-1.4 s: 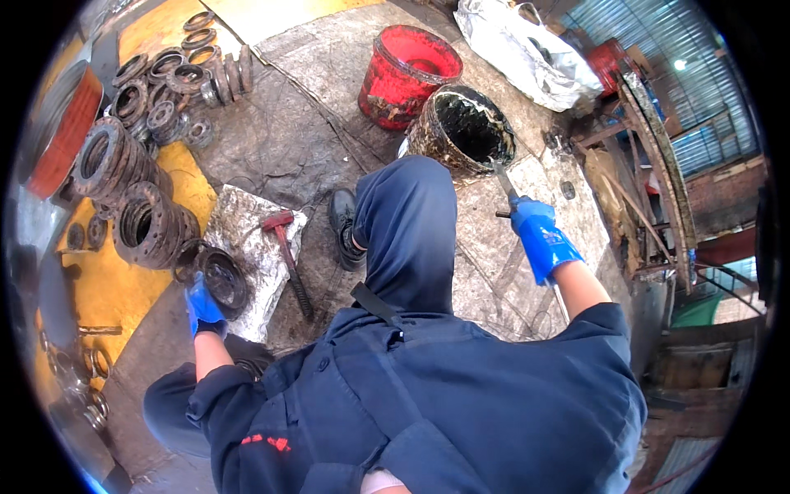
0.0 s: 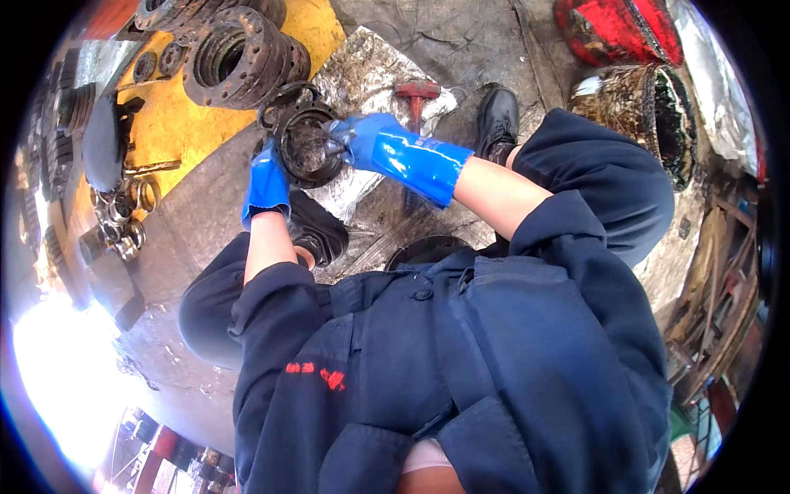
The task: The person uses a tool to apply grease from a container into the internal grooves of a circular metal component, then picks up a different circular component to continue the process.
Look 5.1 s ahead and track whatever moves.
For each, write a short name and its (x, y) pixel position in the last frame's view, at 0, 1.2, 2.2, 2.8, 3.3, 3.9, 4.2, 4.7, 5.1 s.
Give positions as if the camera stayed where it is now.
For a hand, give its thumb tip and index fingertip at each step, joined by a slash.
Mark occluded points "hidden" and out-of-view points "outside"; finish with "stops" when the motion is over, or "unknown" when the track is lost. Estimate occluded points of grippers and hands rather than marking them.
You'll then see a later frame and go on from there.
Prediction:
dark greasy metal ring: (309, 144) (311, 145) (319, 144) (316, 140) (315, 142) (313, 137) stops
flat metal grease scraper: (332, 136) (346, 150) (672, 217) (515, 51) (367, 127) (354, 166) (359, 134) (366, 143) (353, 171)
left hand: (279, 139)/(286, 132) (280, 139)/(286, 126) (291, 127)/(310, 118) (284, 127)/(291, 117) (287, 127)/(284, 122) (291, 123)/(284, 116) (290, 125)/(280, 119) (295, 126)/(289, 122) (292, 124)/(290, 117)
right hand: (341, 153)/(330, 136) (378, 149)/(371, 146) (672, 232)/(673, 227) (555, 73)/(553, 62) (377, 121)/(384, 130) (375, 155)/(376, 163) (379, 125)/(375, 131) (386, 138)/(381, 141) (374, 166)/(370, 173)

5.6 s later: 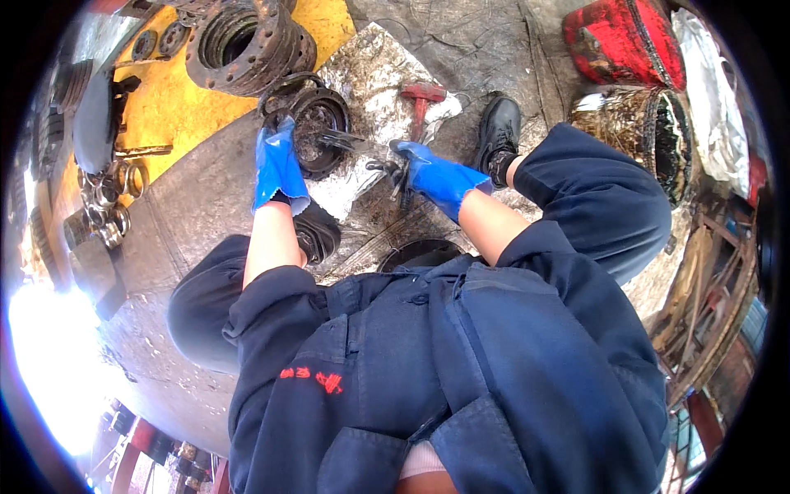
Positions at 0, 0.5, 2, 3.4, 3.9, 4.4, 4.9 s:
flat metal grease scraper: (364, 147) (339, 109) (372, 119) (336, 170) (357, 101) (362, 104) (377, 121)
left hand: (291, 116)/(289, 110) (283, 116)/(293, 110) (277, 115)/(292, 113) stops
right hand: (395, 137)/(388, 146) (349, 100)/(356, 106) (392, 117)/(387, 125) (364, 187)/(355, 176) (397, 118)/(379, 109) (390, 122)/(385, 110) (396, 130)/(391, 124)

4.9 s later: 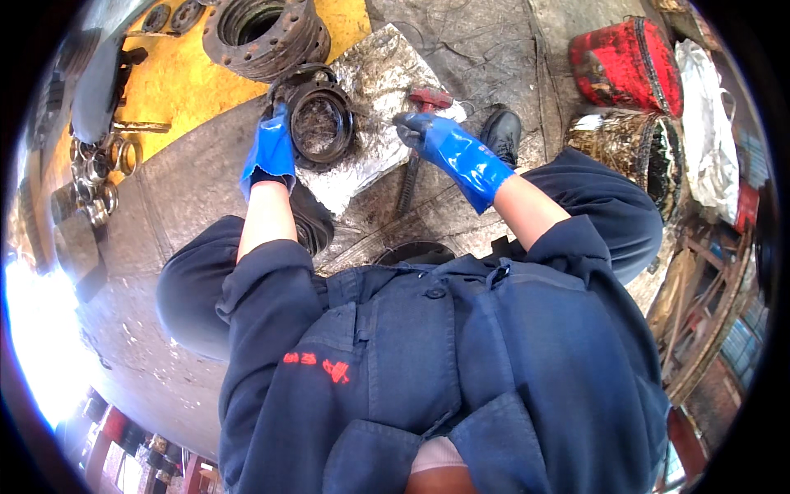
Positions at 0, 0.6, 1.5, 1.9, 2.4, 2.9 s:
dark greasy metal ring: (320, 125) (324, 125) (334, 129) (335, 129) (338, 130) (342, 129)
flat metal grease scraper: (385, 120) (379, 165) (698, 202) (651, 214) (643, 254) outside
left hand: (284, 97)/(299, 98) (292, 101)/(304, 101) (297, 115)/(296, 113) (313, 119)/(314, 118) (328, 125)/(322, 125) (356, 135)/(358, 136)
right hand: (403, 130)/(398, 125) (395, 157)/(395, 168) (699, 215)/(690, 221) (639, 231)/(641, 229) (638, 278)/(640, 265) (655, 54)/(649, 23)

